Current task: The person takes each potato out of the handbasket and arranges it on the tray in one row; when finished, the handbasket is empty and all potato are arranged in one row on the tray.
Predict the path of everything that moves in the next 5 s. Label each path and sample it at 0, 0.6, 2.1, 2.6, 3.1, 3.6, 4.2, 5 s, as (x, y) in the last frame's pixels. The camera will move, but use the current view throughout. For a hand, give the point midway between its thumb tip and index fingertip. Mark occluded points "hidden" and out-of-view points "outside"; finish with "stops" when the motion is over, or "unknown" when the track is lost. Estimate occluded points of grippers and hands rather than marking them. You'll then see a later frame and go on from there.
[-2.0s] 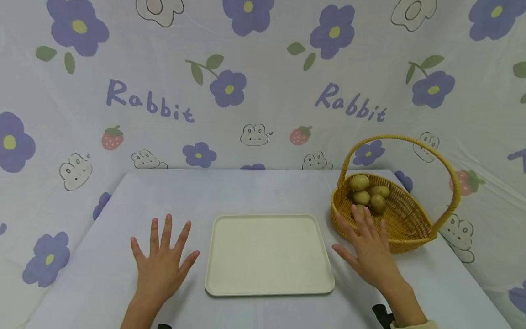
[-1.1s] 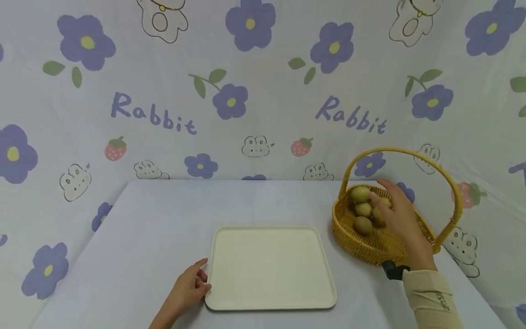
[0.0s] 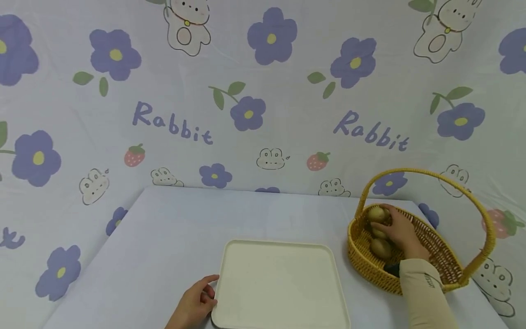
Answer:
yellow-green potato: (376, 215) (377, 213) (232, 249) stops
right hand: (370, 209) (372, 205) (242, 239) (242, 236) (275, 222) (345, 205) (383, 202) (386, 217)

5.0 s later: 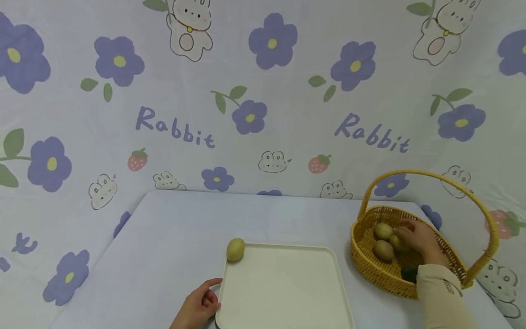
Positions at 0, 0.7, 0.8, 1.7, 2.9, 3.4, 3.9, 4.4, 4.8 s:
mottled brown potato: (397, 241) (398, 242) (398, 241) (366, 223) (257, 248) stops
right hand: (389, 219) (383, 227) (382, 227) (352, 215) (256, 240) (261, 243) (258, 242) (263, 243) (270, 235)

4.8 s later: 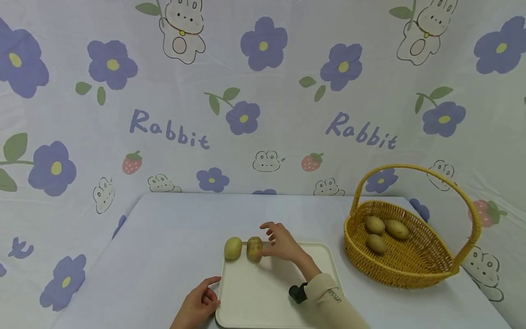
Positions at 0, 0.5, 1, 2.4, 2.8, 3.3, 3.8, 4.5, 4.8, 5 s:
pale yellow potato: (375, 225) (375, 225) (375, 225) (370, 226) (373, 221) (357, 214) (289, 241) (275, 248) stops
right hand: (265, 233) (322, 207) (370, 199) (363, 218) (366, 212) (349, 207) (289, 232) (277, 239) (277, 238) (284, 230)

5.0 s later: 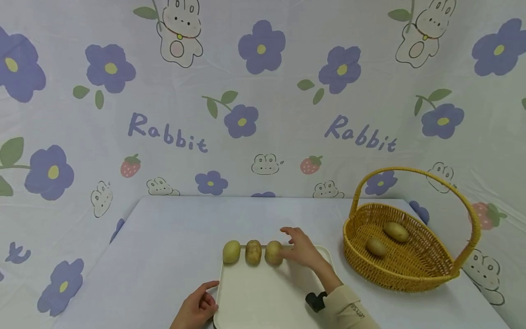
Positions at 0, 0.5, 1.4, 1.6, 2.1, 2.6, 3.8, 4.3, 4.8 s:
small tan potato: (376, 247) (376, 247) (376, 247) (376, 247) (371, 227) (344, 213) (298, 253) stops
right hand: (283, 233) (348, 202) (370, 215) (365, 230) (363, 220) (339, 208) (297, 244) (305, 237) (353, 205)

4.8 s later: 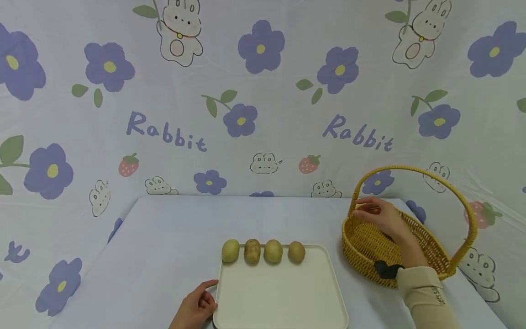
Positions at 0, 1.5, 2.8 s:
long yellow potato: hidden (388, 237) (318, 241)
right hand: (351, 204) (378, 228) (315, 231)

